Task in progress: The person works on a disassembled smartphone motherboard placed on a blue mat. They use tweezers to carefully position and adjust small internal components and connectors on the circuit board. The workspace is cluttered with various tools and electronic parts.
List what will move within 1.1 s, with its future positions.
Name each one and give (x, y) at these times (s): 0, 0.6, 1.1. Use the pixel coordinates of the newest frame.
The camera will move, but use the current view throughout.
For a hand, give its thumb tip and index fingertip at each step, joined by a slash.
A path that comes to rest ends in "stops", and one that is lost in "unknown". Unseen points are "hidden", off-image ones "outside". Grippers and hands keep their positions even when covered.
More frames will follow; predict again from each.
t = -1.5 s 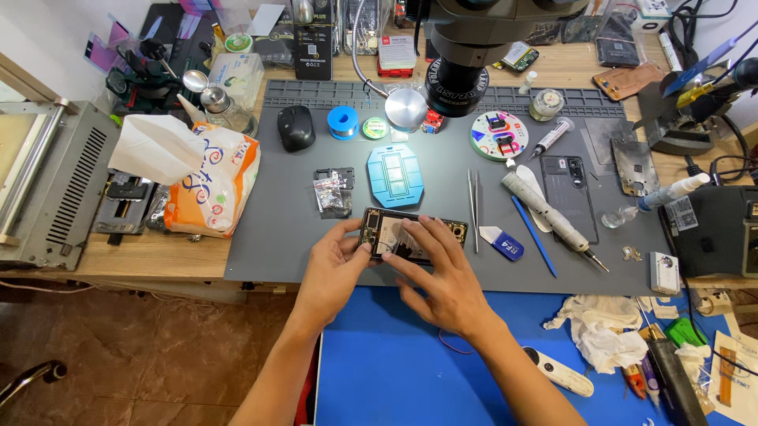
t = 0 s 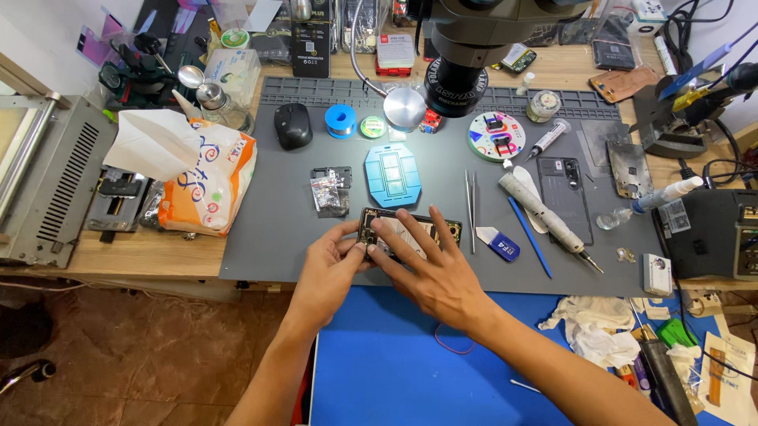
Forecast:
disassembled smartphone: (410, 233) (394, 235) (399, 252)
left hand: (363, 245)/(367, 221) (377, 237)/(375, 217) (378, 238)/(394, 232)
right hand: (388, 267)/(365, 247) (389, 266)/(417, 210) (384, 282)/(428, 234)

